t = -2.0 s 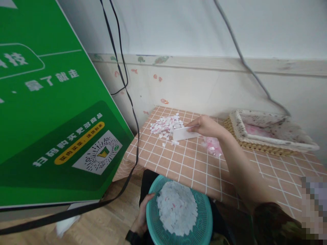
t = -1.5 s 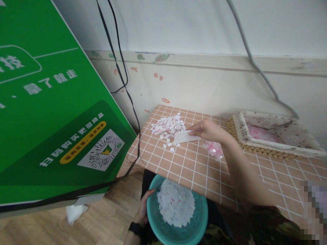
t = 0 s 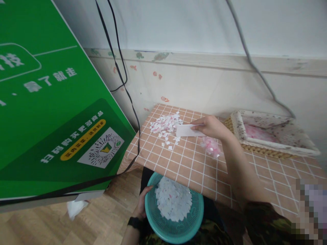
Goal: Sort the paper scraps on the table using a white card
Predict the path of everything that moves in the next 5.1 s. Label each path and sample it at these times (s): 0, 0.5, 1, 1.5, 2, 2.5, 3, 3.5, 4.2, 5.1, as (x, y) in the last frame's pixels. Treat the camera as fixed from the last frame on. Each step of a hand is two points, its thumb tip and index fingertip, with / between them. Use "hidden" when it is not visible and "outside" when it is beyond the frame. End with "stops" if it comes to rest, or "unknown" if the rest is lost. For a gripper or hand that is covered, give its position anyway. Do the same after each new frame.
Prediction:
white card: (188, 130) (190, 129) (190, 136) (186, 131) (185, 131) (191, 130) (190, 131) (196, 138) (191, 152) (196, 152)
left hand: (153, 186)/(158, 183) (153, 185)/(158, 182) (154, 186)/(158, 182) (153, 186)/(158, 182) (153, 186)/(158, 183) (154, 186)/(157, 187) (153, 187)/(156, 188) (152, 187)/(157, 187) (151, 191)/(154, 192) (153, 189)/(156, 189)
right hand: (194, 127)/(189, 126) (197, 127)/(193, 127) (198, 133)/(192, 133) (192, 129)/(187, 127) (192, 128)/(187, 127) (199, 127)/(194, 127) (197, 128)/(192, 128) (205, 138)/(201, 134) (201, 156)/(197, 151) (206, 159)/(202, 153)

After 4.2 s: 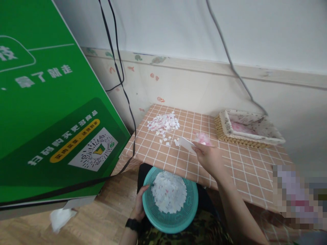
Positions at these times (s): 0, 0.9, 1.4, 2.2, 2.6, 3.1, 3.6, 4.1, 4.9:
white card: (188, 145) (192, 144) (192, 144) (191, 142) (187, 142) (178, 136) (182, 144) (190, 148) (184, 146)
right hand: (196, 147)/(193, 144) (201, 149)/(197, 145) (201, 149)/(197, 145) (198, 145)/(196, 142) (194, 146)/(190, 143) (187, 141)/(183, 137) (191, 145)/(186, 144) (200, 154)/(195, 150) (195, 149)/(189, 147)

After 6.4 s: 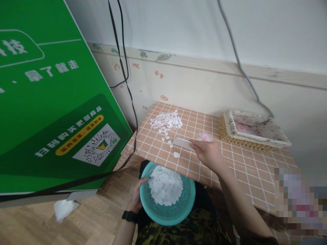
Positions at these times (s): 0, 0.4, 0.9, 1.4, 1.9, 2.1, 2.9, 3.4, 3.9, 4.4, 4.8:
white card: (183, 144) (182, 146) (176, 146) (180, 148) (179, 151) (181, 154) (185, 146) (182, 142) (180, 139) (173, 134) (168, 130)
right hand: (192, 145)/(189, 142) (191, 147)/(187, 145) (186, 148)/(180, 144) (187, 147)/(184, 142) (186, 148)/(182, 144) (188, 150)/(185, 146) (191, 144)/(188, 140) (188, 140)/(185, 136) (186, 137)/(183, 134) (179, 133)/(176, 130) (175, 130)/(172, 128)

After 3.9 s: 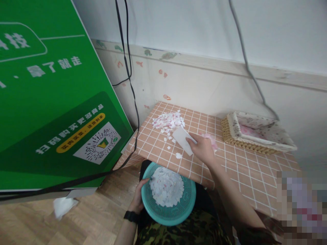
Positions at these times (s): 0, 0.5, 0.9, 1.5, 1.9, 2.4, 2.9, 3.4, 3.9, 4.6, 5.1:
white card: (183, 140) (176, 134) (171, 130) (168, 133) (174, 131) (169, 131) (175, 136) (187, 155) (189, 158) (178, 144) (173, 149)
round teal plastic basket: (169, 193) (164, 192) (163, 192) (163, 192) (163, 192) (161, 192) (160, 191) (159, 193) (160, 192) (158, 192) (156, 192)
left hand: (150, 179)/(153, 179) (145, 179)/(147, 179) (144, 179)/(147, 178) (144, 179)/(146, 179) (144, 179)/(148, 179) (143, 179)/(145, 179) (141, 179)/(144, 179) (138, 181)/(142, 181) (138, 180)/(142, 180) (136, 178)/(136, 179) (134, 178)/(135, 178)
right hand: (190, 138)/(186, 135) (183, 133)/(179, 131) (178, 131)/(175, 128) (175, 131)/(172, 132) (178, 128)/(175, 128) (175, 128)/(171, 126) (182, 133)/(177, 130) (196, 153)/(192, 148) (196, 157)/(193, 151) (184, 141)/(182, 137) (180, 143)/(176, 140)

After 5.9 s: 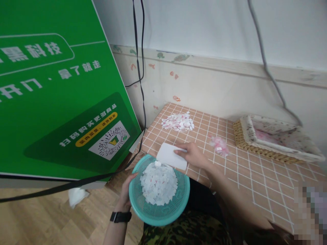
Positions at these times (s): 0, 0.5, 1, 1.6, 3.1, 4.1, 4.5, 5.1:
white card: (172, 156) (209, 136) (199, 133) (191, 125) (192, 126) (201, 138) (197, 143) (207, 134)
round teal plastic basket: (159, 190) (169, 196) (176, 198) stops
left hand: (140, 174)/(142, 175) (151, 179)/(151, 179) (158, 180)/(161, 180) (158, 179)/(162, 179) (158, 180)/(162, 180) (158, 180)/(162, 177) stops
right hand: (177, 150)/(171, 149) (216, 134)/(214, 130) (206, 132)/(203, 129) (199, 123)/(194, 122) (198, 126)/(194, 124) (208, 139)/(203, 137) (204, 142)/(200, 140) (214, 132)/(212, 130)

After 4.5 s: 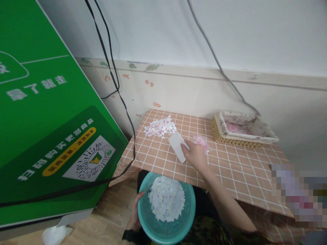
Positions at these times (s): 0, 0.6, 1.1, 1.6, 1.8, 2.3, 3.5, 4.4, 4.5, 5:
white card: (178, 146) (186, 136) (183, 132) (180, 139) (177, 141) (183, 140) (173, 138) (174, 140) (172, 139) (172, 138)
right hand: (183, 144)/(181, 143) (192, 133)/(190, 131) (187, 129)/(184, 128) (186, 136)/(183, 133) (184, 139)/(180, 137) (188, 136)/(185, 136) (178, 134)/(175, 134) (178, 135)/(174, 135) (177, 135)/(173, 134) (176, 134)/(172, 133)

